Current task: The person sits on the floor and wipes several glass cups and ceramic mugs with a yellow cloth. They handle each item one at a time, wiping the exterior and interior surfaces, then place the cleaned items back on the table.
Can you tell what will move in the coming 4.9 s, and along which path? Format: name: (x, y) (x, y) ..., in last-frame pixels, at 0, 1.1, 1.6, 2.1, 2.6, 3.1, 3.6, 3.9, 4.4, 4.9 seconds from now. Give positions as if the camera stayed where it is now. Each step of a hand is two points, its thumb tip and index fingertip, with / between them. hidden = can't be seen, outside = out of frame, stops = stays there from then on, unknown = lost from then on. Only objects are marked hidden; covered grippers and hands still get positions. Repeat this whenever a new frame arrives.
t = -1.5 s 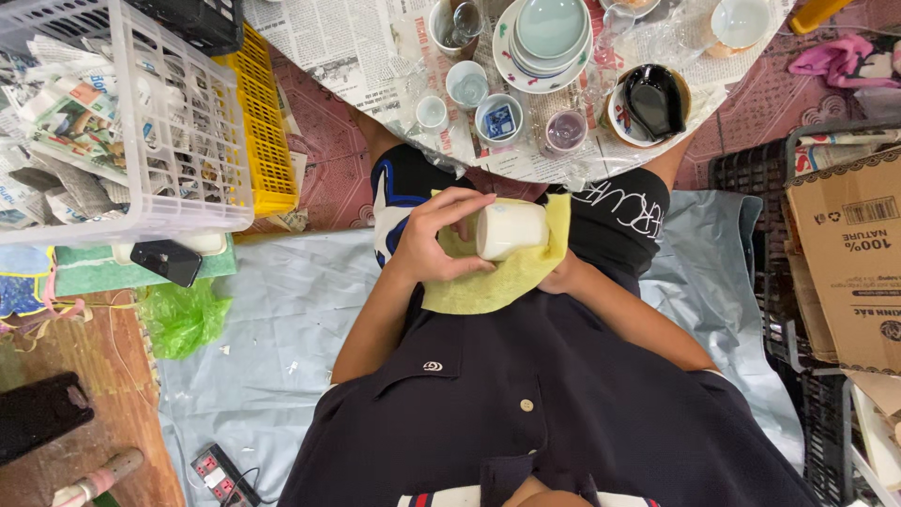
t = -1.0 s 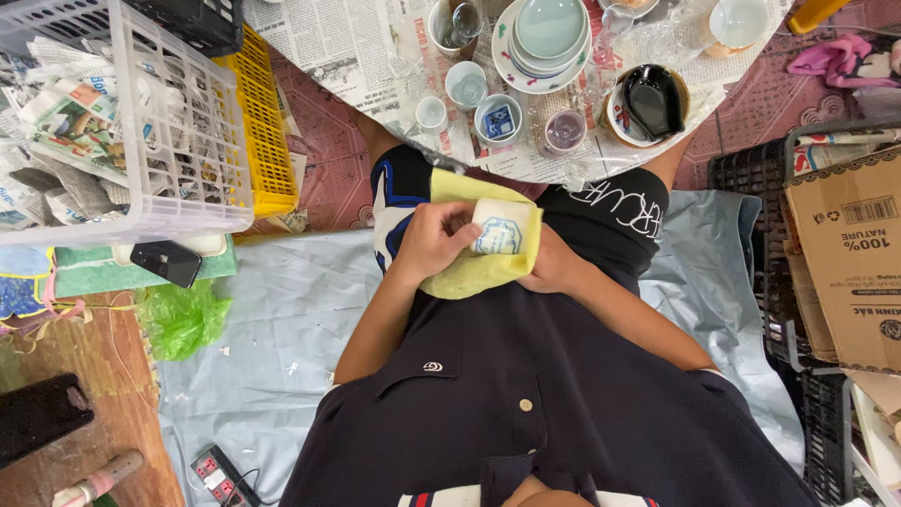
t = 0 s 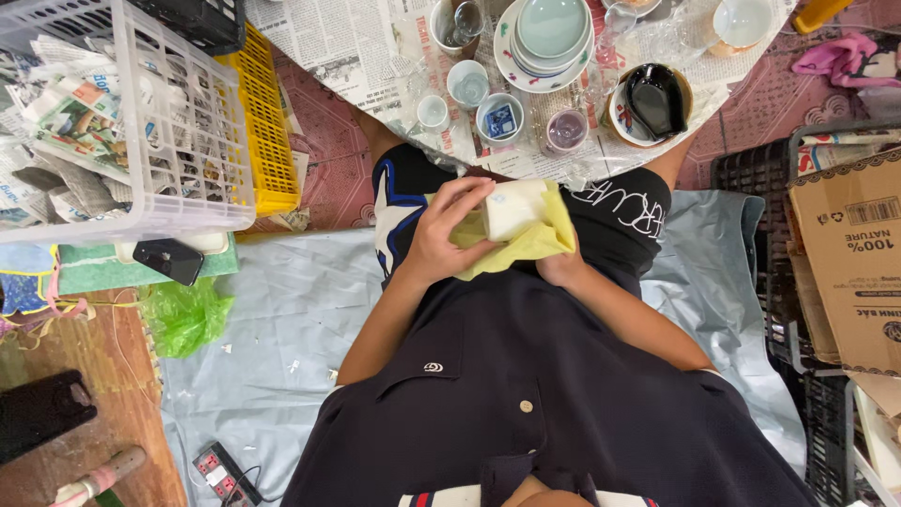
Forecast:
yellow cloth: (527, 242) (519, 247) (529, 244) (527, 263) (560, 217) (502, 232) (509, 237) (500, 238) (510, 229) (513, 223)
left hand: (501, 241)/(490, 184) (488, 248)/(489, 189) (500, 244)/(488, 182) (500, 261)/(494, 196) (494, 250)/(490, 191) (488, 247)/(489, 206) (497, 256)/(495, 228) (496, 247)/(505, 227) (500, 252)/(505, 227) (501, 251)/(495, 216)
right hand: (529, 227)/(522, 203) (511, 243)/(510, 219) (519, 233)/(518, 203) (512, 254)/(521, 218) (556, 223)/(564, 176) (549, 265)/(530, 199) (527, 257)/(541, 197) (506, 286)/(520, 234) (531, 236)/(526, 211) (540, 215)/(527, 201)

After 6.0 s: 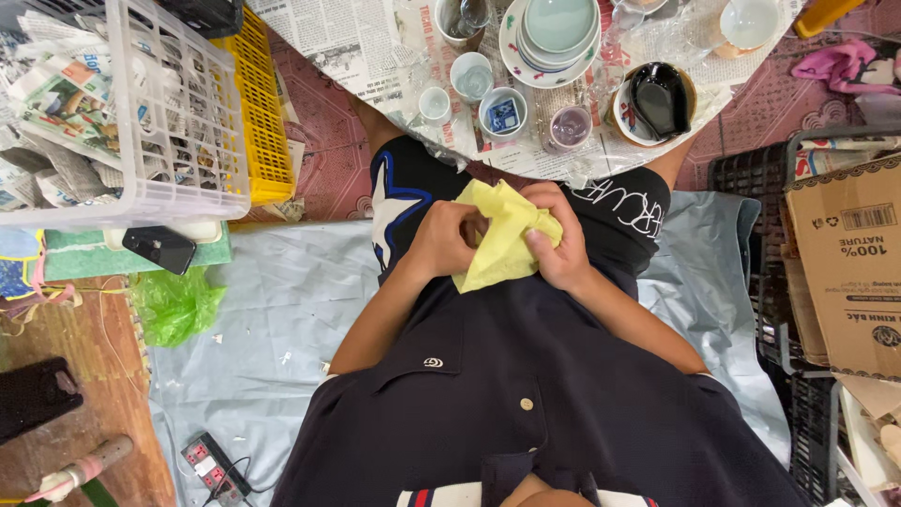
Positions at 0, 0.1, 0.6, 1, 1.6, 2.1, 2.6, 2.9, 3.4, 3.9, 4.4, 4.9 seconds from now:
white ceramic mug with blue emblem: hidden hidden hidden hidden hidden hidden hidden hidden hidden (494, 209) (512, 205) (518, 200)
yellow cloth: (504, 235) (501, 237) (499, 241) (512, 231) (517, 221) (519, 220) (521, 219) (514, 229) (524, 216) (518, 223) (525, 229) (531, 221)
left hand: (501, 249)/(482, 233) (500, 244)/(487, 232) (491, 235)/(500, 233) (500, 238)/(498, 232) (511, 248)/(498, 213) (511, 245)/(499, 206) (514, 245)/(503, 203) (511, 245)/(502, 202) (491, 236)/(498, 200) (492, 229)/(495, 194) (501, 247)/(495, 179) (499, 238)/(498, 179)
right hand: (528, 232)/(524, 207) (520, 241)/(521, 212) (512, 251)/(518, 213) (533, 223)/(525, 197) (543, 211)/(529, 192) (547, 212)/(533, 188) (552, 213)/(536, 190) (532, 233)/(538, 196) (502, 241)/(555, 213) (510, 249)/(508, 225) (530, 232)/(516, 227) (544, 226)/(527, 215)

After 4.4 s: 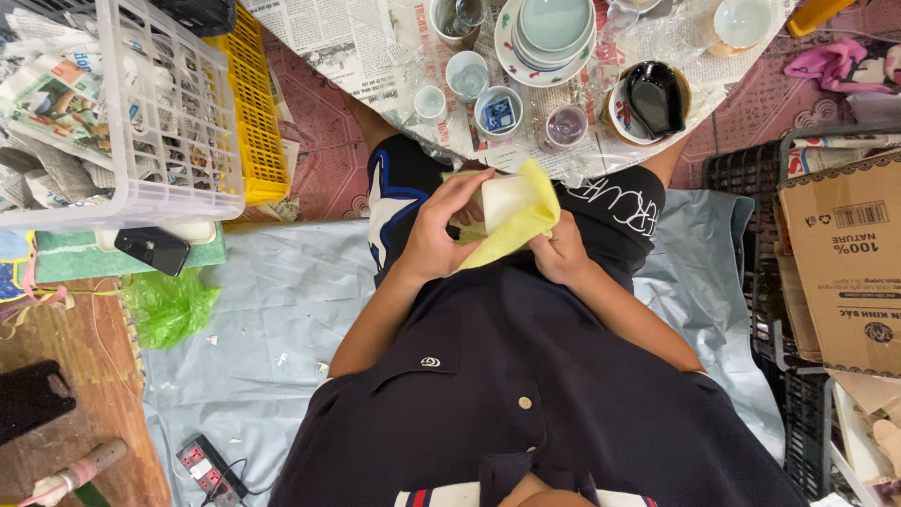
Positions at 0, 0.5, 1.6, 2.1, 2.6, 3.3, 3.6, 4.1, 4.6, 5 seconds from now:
white ceramic mug with blue emblem: (508, 201) (514, 197) (518, 211) (510, 208) (513, 210) (495, 229) stops
yellow cloth: (521, 225) (526, 218) (544, 234) (543, 231) (547, 227) (511, 255) (509, 251) (517, 244) stops
left hand: (497, 243)/(491, 175) (495, 235)/(494, 176) (499, 249)/(497, 180) (494, 244)/(493, 187) (501, 249)/(493, 181) (479, 253)/(484, 206) (487, 245)/(484, 226) (482, 263)/(490, 198) (482, 263)/(491, 200) (487, 268)/(480, 220)
right hand: (526, 228)/(512, 223) (540, 223)/(522, 211) (538, 229)/(540, 201) (521, 238)/(533, 206) (545, 223)/(546, 194) (495, 271)/(483, 244) (494, 270)/(484, 251) (497, 267)/(484, 226) (501, 266)/(491, 221) (503, 267)/(495, 240)

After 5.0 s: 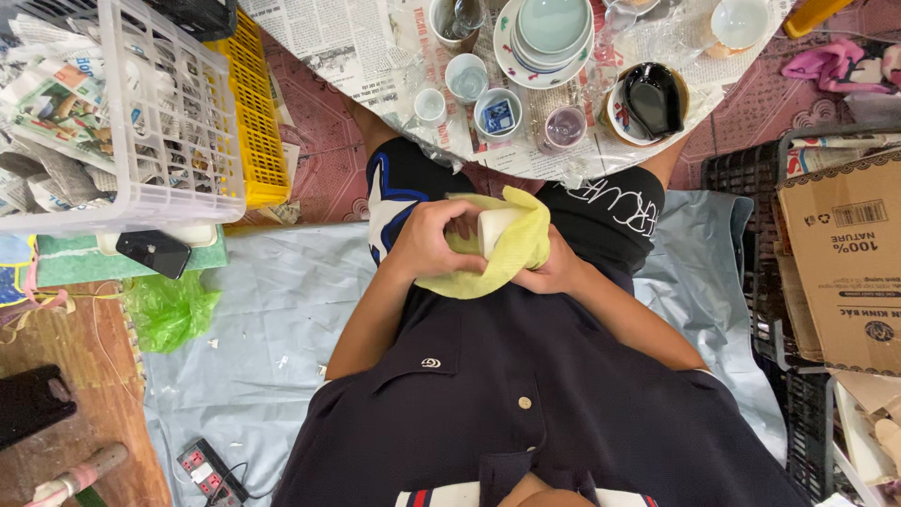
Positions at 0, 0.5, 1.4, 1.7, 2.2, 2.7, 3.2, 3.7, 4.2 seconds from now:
white ceramic mug with blue emblem: (498, 231) (501, 224) (506, 221) (507, 224) (508, 229) (509, 222) (511, 221) (479, 227) hidden
yellow cloth: (515, 248) (509, 249) (525, 192) (502, 222) (528, 233) (529, 219) (532, 221) (500, 223) (500, 228)
left hand: (486, 270)/(479, 222) (489, 243)/(488, 226) (492, 247)/(487, 195) (494, 245)/(495, 206) (498, 256)/(496, 213) (492, 253)/(490, 202) (507, 253)/(504, 198) (479, 225)/(484, 233) (489, 232)/(493, 240)
right hand: (502, 269)/(494, 242) (501, 264)/(491, 248) (514, 231)/(534, 176) (498, 253)/(520, 205) (521, 230)/(526, 204) (534, 221)/(530, 191) (533, 224)/(534, 197) (489, 261)/(509, 183) (500, 265)/(511, 227)

